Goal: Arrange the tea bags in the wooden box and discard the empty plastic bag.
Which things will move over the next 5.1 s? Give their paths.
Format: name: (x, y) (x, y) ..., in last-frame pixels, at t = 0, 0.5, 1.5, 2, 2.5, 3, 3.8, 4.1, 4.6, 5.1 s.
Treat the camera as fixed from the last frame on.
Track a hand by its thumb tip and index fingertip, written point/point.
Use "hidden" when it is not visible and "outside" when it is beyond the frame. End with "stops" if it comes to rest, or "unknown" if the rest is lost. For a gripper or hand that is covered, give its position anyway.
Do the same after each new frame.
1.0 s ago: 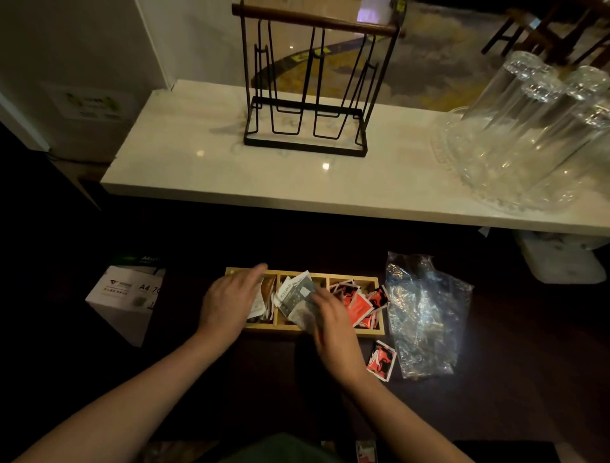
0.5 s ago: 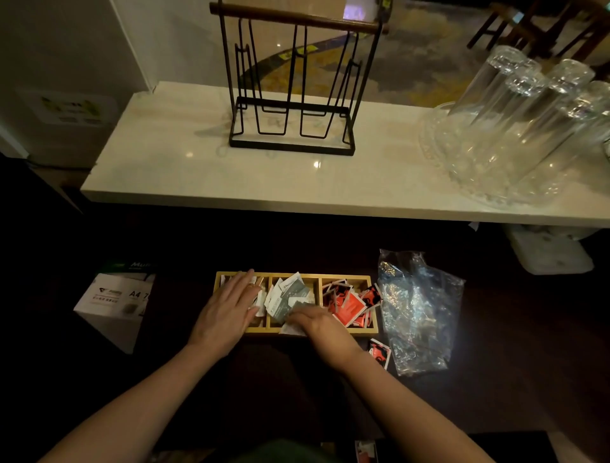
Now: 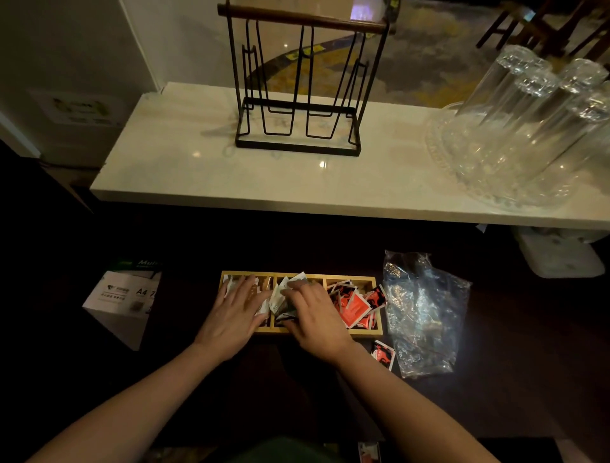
clear plastic bag: (425, 315) (425, 315) (425, 315) (425, 315) (428, 306) (426, 312) (342, 296) (337, 292) (342, 297) (343, 294)
red and black tea bag: (383, 356) (383, 356) (343, 311) (353, 295) hidden hidden hidden hidden hidden hidden
bunch of grey-green tea bags: (287, 295) (294, 295) (298, 302) (293, 298) stops
left hand: (266, 309)/(261, 291) (263, 312)/(257, 299) (265, 314)/(257, 302) (315, 338)/(324, 305) (312, 317)/(317, 300) (329, 325)/(331, 309) (332, 277)/(318, 255) (304, 247)/(314, 249) (307, 272)/(316, 252) (305, 281)/(317, 280)
right hand: (284, 320)/(284, 290) (275, 314)/(276, 286) (342, 310)/(340, 285) (327, 319)/(327, 299) (381, 309)/(400, 287) (414, 312)/(408, 299) (364, 291)/(370, 267) (357, 274)/(365, 258) (374, 260)/(376, 259) (397, 243)/(389, 263)

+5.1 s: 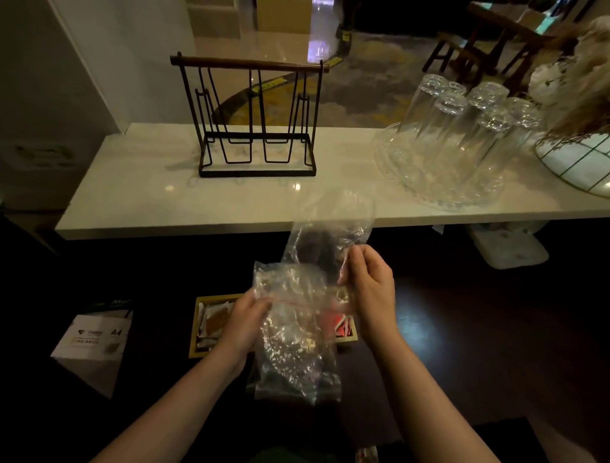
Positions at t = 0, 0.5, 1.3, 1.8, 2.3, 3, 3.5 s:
clear plastic bag: (305, 301) (290, 301) (311, 327) (322, 327) (325, 296) outside outside
left hand: (273, 295)/(284, 292) (250, 263)/(258, 253) (287, 303)/(298, 301) (301, 336)/(305, 321) (307, 330)/(309, 318) (392, 415)/(405, 408) (425, 419)/(435, 408)
right hand: (349, 249)/(343, 267) (317, 306)/(321, 291) (332, 310)/(329, 298) (354, 309)/(349, 320) (290, 332)/(295, 332) outside outside

